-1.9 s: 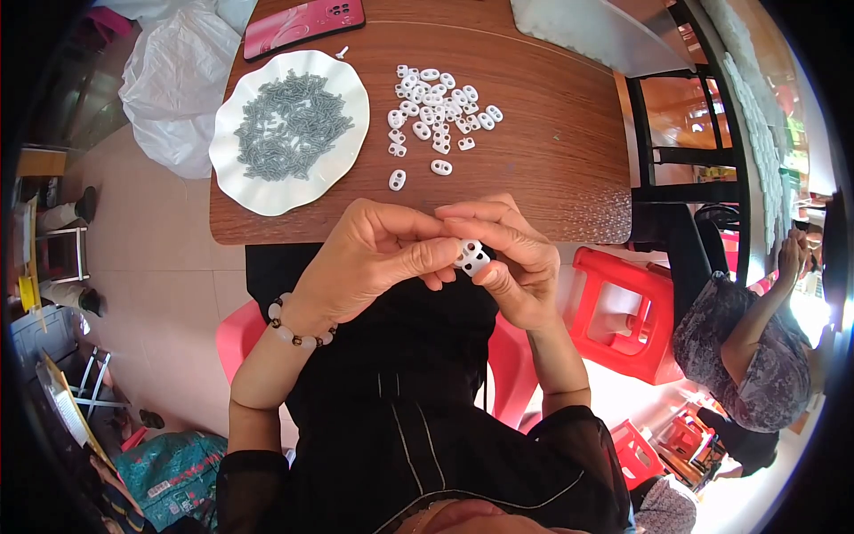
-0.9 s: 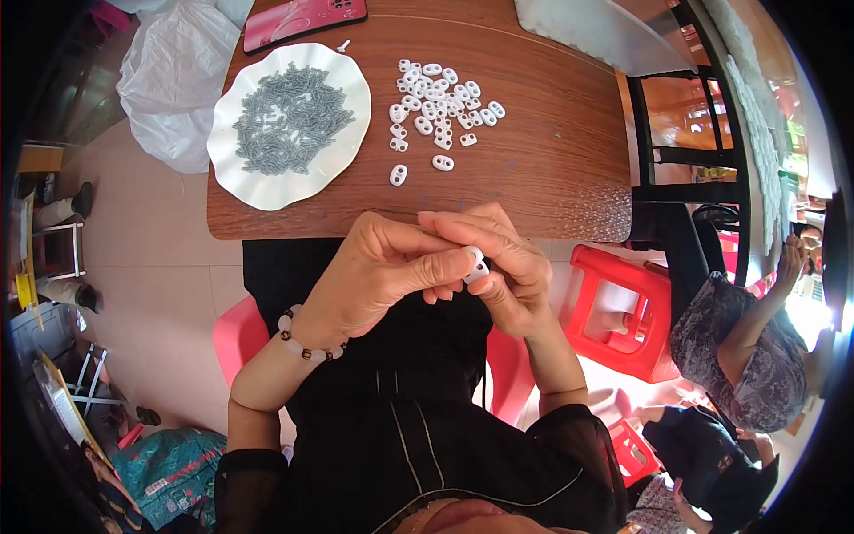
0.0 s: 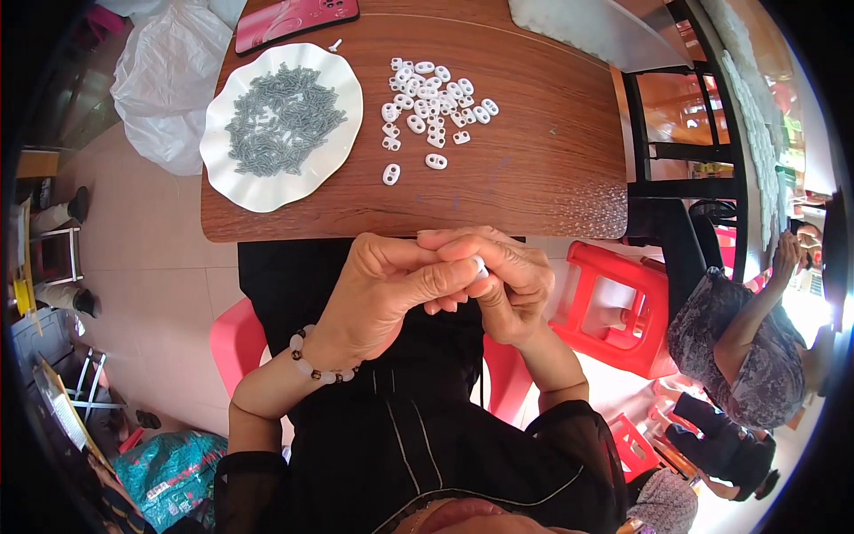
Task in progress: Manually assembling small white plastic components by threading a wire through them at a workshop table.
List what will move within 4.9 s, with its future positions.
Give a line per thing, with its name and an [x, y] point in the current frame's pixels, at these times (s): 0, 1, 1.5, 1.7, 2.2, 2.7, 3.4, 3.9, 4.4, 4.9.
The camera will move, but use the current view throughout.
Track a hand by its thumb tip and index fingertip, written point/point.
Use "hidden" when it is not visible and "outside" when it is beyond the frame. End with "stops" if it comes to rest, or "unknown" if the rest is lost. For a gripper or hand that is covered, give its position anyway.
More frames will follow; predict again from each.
white oval cord lock housing: [478, 266] [480, 214] [474, 197] [464, 186] [432, 183] [430, 184] [410, 197] [377, 201] [422, 226] [429, 229]
left hand: [463, 269]/[477, 271] [462, 217]/[477, 220] [439, 187]/[461, 190] [425, 178]/[447, 175] [397, 182]/[421, 174] [391, 186]/[418, 175] [364, 198]/[392, 187] [338, 203]/[365, 190] [403, 230]/[420, 231] [415, 237]/[426, 230]
right hand: [476, 288]/[444, 248] [495, 222]/[452, 183] [503, 227]/[471, 204] [497, 224]/[463, 212] [455, 215]/[430, 206] [453, 220]/[425, 193] [449, 237]/[427, 197] [426, 243]/[406, 196] [440, 250]/[418, 197] [434, 243]/[416, 204]

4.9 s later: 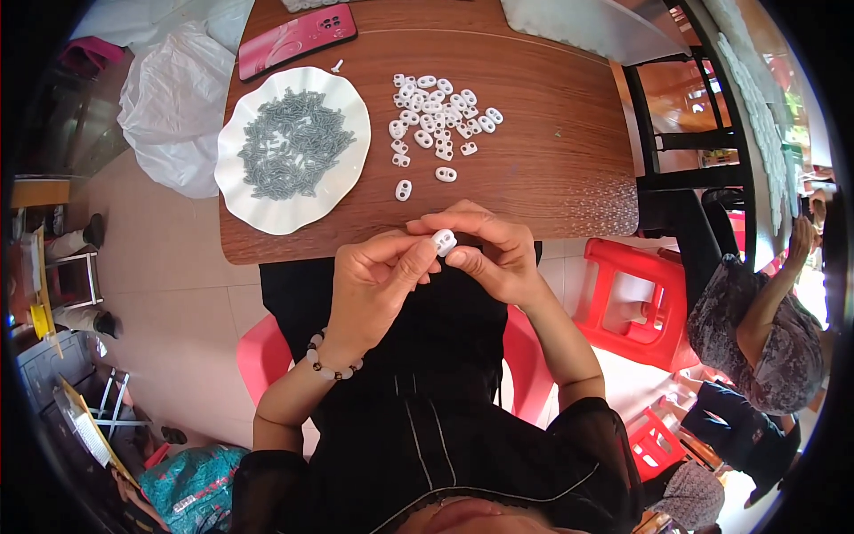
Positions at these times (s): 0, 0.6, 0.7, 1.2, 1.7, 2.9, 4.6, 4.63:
white oval cord lock housing: [443, 242] [440, 241] [438, 243] [442, 248] [445, 257] [442, 257] outside outside
left hand: [429, 251]/[440, 243] [428, 246]/[438, 246] [428, 248]/[435, 244] [429, 254]/[436, 247] [434, 258]/[437, 258] [427, 258]/[435, 258] [407, 245]/[425, 251] [409, 246]/[427, 253]
right hand: [449, 255]/[428, 219] [440, 255]/[427, 223] [439, 257]/[428, 221] [439, 272]/[421, 230] [434, 274]/[429, 237] [434, 280]/[425, 233] outside outside

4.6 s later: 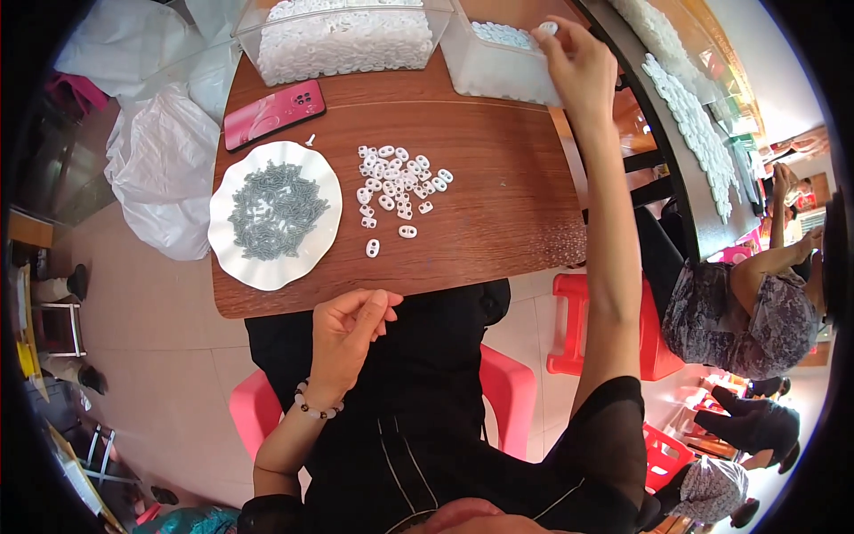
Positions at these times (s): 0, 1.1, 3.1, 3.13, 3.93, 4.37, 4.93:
white cord lock plunger: hidden [419, 194] [465, 252] [467, 251] [440, 255] [373, 233] hidden
right hand: [538, 39]/[543, 30] [436, 198]/[423, 189] [465, 255]/[462, 251] [468, 254]/[465, 250] [442, 256]/[441, 255] [378, 238]/[377, 233] [309, 212]/[298, 203]

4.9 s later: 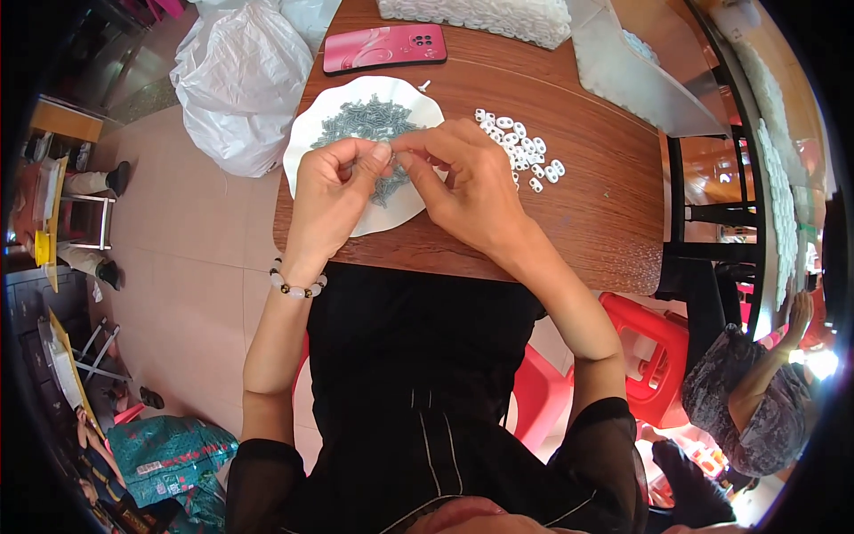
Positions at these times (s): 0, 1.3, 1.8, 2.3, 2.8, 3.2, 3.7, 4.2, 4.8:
left hand: [389, 148]/[394, 160] [357, 143]/[372, 169] [414, 189]/[420, 210] [468, 234]/[474, 250] [488, 236]/[499, 244] [495, 243]/[502, 248] [495, 247]/[502, 253] [496, 249]/[504, 251] [493, 258]/[498, 263]
right hand: [417, 161]/[407, 147] [413, 160]/[415, 153] [434, 200]/[435, 188] [484, 241]/[487, 240] [503, 243]/[496, 223] [509, 248]/[507, 243] [513, 258]/[506, 248] [516, 259]/[515, 258] [520, 267]/[514, 266]

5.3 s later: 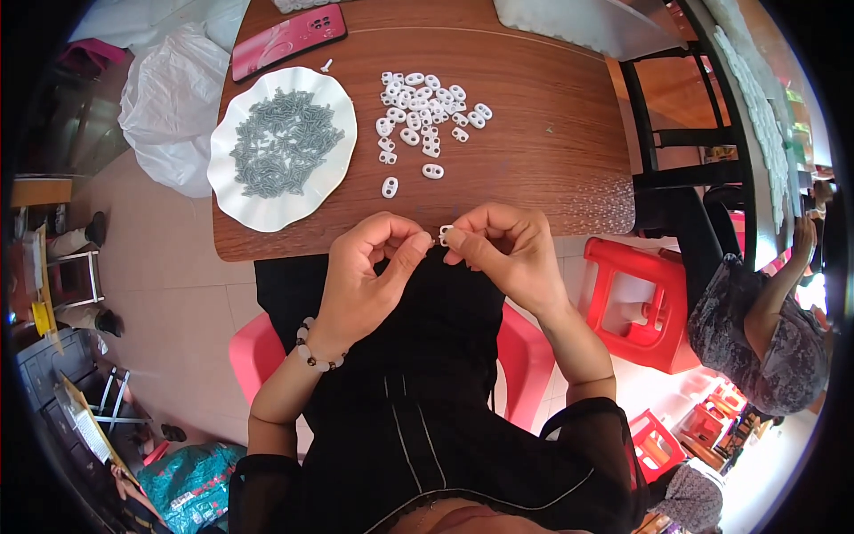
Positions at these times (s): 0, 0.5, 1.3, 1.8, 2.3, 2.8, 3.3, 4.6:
white cord lock plunger: [446, 235] [439, 237] [434, 240] [444, 232] [445, 234] [441, 235] [439, 236] [484, 224]
small metal spring: [435, 240] [433, 240] [427, 243] [432, 239] [436, 235] [433, 236] [432, 239] [470, 222]
left hand: [423, 241]/[423, 243] [425, 238]/[422, 240] [423, 239]/[422, 243] [421, 229]/[428, 235] [423, 235]/[431, 235] [422, 238]/[430, 237] [422, 238]/[430, 237] [455, 122]/[456, 105]
right hand: [455, 235]/[452, 241] [448, 239]/[451, 245] [441, 243]/[442, 246] [450, 234]/[449, 238] [451, 234]/[449, 239] [449, 237]/[448, 241] [447, 239]/[446, 241] [493, 224]/[490, 231]

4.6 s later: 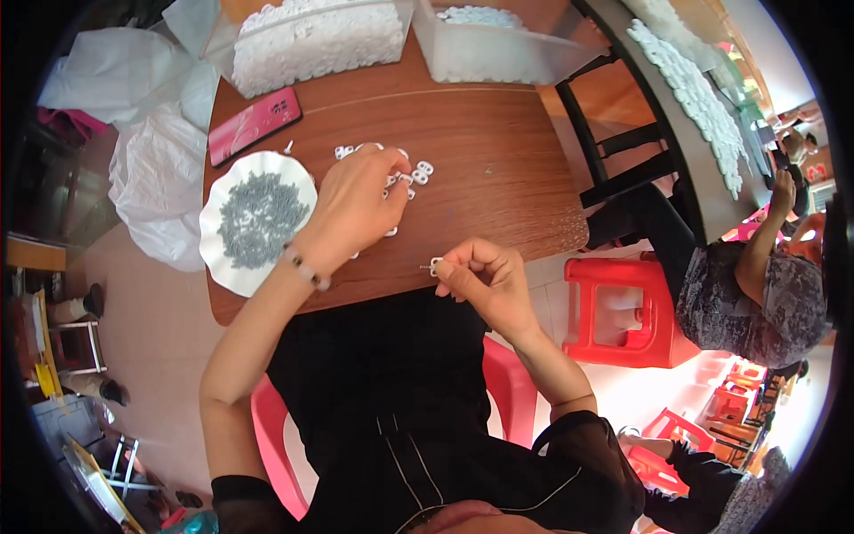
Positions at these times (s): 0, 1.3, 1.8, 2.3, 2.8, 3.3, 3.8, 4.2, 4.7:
white cord lock plunger: [436, 267] [413, 267] [418, 262] [420, 263] [409, 271] [391, 280] [409, 289] [403, 293] [404, 295]
small metal spring: [424, 267] [402, 270] [407, 265] [408, 267] [398, 274] [379, 284] [397, 290] stops
white oval cord lock housing: hidden [410, 157] [417, 154] [354, 274] [358, 287] [353, 292] [379, 291] stops
left hand: [402, 183]/[402, 168] [406, 159]/[403, 152] [418, 155]/[420, 146] [342, 275]/[356, 255] [348, 282]/[360, 282] [342, 285]/[356, 287] [367, 286]/[388, 285] unknown
right hand: [444, 266]/[444, 272] [420, 273]/[419, 279] [425, 267]/[425, 274] [430, 269]/[426, 275] [419, 277]/[415, 281] [400, 287]/[398, 289] [417, 289]/[415, 295] [411, 290]/[412, 300] [410, 294]/[414, 302]

